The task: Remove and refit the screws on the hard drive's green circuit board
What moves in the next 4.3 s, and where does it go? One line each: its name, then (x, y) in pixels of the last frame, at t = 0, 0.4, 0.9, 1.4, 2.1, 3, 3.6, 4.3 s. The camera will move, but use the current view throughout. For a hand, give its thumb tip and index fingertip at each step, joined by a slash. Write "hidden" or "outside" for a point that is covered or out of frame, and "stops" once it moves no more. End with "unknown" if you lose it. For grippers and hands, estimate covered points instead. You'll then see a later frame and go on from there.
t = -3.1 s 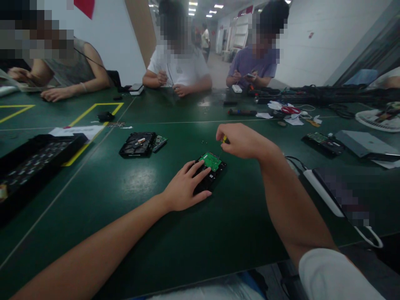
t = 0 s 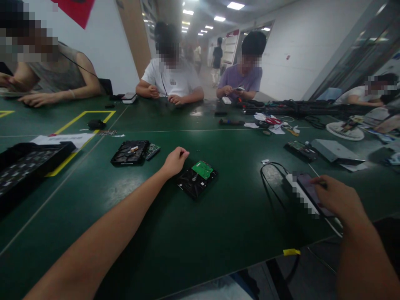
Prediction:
yellow and black screwdriver: (321, 184) (279, 160) (207, 163) (214, 164) (228, 155) stops
left hand: (188, 152)/(187, 154) (185, 154)/(184, 159) (197, 156)/(196, 160) (202, 158)/(199, 165) (210, 188)/(201, 163) (200, 193)/(207, 165) (206, 180)/(207, 179) (204, 180)/(206, 179)
right hand: (317, 186)/(312, 184) (274, 162)/(269, 161) (199, 163)/(200, 158) (202, 163)/(201, 164) (219, 156)/(221, 158) (216, 160)/(218, 161) stops

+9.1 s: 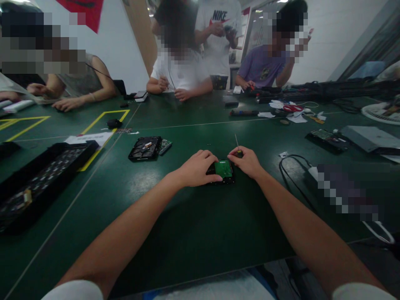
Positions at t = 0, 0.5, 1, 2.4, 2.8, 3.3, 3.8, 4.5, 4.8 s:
yellow and black screwdriver: (239, 152) (240, 151) (236, 153) (227, 160) (226, 159) (223, 164) (222, 160) (223, 160) (220, 164)
left hand: (221, 179)/(219, 164) (217, 189)/(216, 159) (212, 190)/(216, 158) (221, 191)/(219, 173) (215, 190)/(217, 174) (211, 188)/(215, 174) stops
right hand: (228, 155)/(230, 155) (229, 155)/(230, 154) (227, 157)/(228, 157) (221, 164)/(222, 165) (220, 163)/(220, 164) (219, 165)/(218, 168) (217, 165)/(217, 166) (218, 163)/(217, 164) (216, 166)/(216, 167)

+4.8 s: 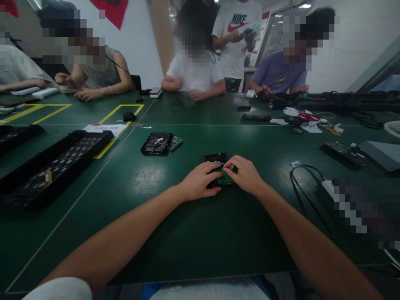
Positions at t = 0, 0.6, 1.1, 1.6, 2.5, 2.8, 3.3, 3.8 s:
right hand: (226, 167)/(226, 168) (227, 165)/(227, 167) (226, 167)/(225, 168) (226, 169)/(223, 170) (227, 167)/(225, 168) (230, 164)/(228, 165) (232, 161)/(230, 161) (231, 162)/(230, 162)

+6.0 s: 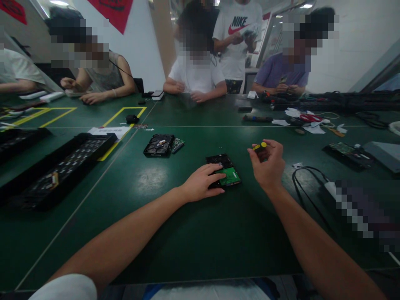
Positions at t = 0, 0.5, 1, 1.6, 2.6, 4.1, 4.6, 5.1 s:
yellow and black screwdriver: (259, 149) (252, 149) (250, 147) (250, 148) (242, 153) (238, 154) (243, 157) (239, 154)
right hand: (250, 149)/(264, 139) (247, 152)/(252, 137) (247, 153)/(252, 135) (246, 154)/(252, 135) (237, 160)/(250, 140) (236, 159)/(241, 142) stops

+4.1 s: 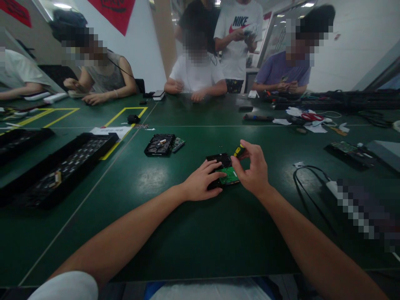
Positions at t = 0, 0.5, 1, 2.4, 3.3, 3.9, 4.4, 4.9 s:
yellow and black screwdriver: (238, 153) (242, 156) (239, 153) (242, 151) (240, 151) (239, 151) (236, 149) (233, 146)
right hand: (235, 158)/(240, 140) (236, 158)/(242, 139) (233, 158)/(241, 139) (235, 159)/(248, 141) (233, 159)/(246, 142) (232, 156)/(244, 139) (230, 154)/(240, 138) (226, 149)/(233, 132)

